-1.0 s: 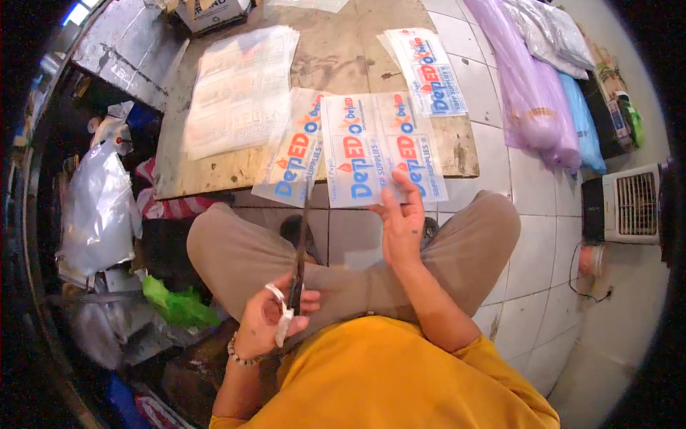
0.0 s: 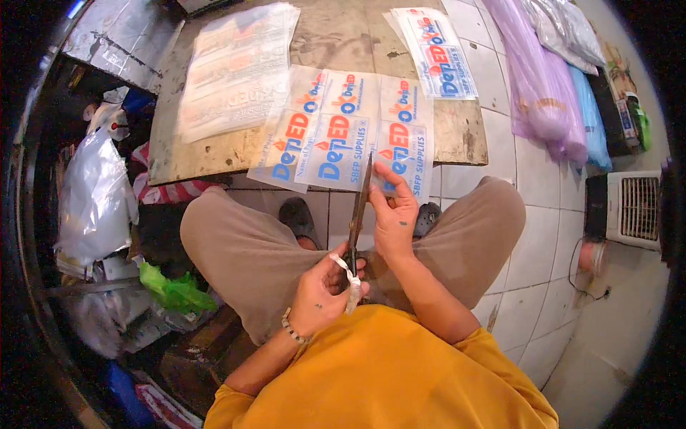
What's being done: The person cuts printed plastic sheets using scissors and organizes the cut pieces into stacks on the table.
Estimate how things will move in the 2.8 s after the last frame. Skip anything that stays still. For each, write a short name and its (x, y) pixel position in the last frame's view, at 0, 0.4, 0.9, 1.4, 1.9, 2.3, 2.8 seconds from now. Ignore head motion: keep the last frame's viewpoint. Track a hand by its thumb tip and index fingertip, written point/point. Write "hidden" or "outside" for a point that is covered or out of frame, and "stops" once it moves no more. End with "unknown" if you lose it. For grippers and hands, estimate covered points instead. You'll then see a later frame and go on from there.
scissors with white-wrapped handles: (355, 238) (354, 236) (354, 236) (356, 222) (356, 206) (356, 190) (354, 183)
plastic sheet with two DepED prints: (375, 134) (376, 134) (375, 134) (370, 134) (365, 135) (359, 137) (357, 132)
left hand: (365, 288)/(346, 244) (365, 284)/(348, 243) (360, 285)/(345, 244) (365, 273)/(346, 232) (370, 252)/(348, 217) (368, 233)/(348, 200) (370, 228)/(344, 187)
right hand: (372, 186)/(376, 167) (370, 187)/(374, 169) (374, 184)/(381, 166) (373, 187)/(385, 165) (371, 190)/(382, 166) (368, 192)/(378, 167) (378, 191)/(390, 167)

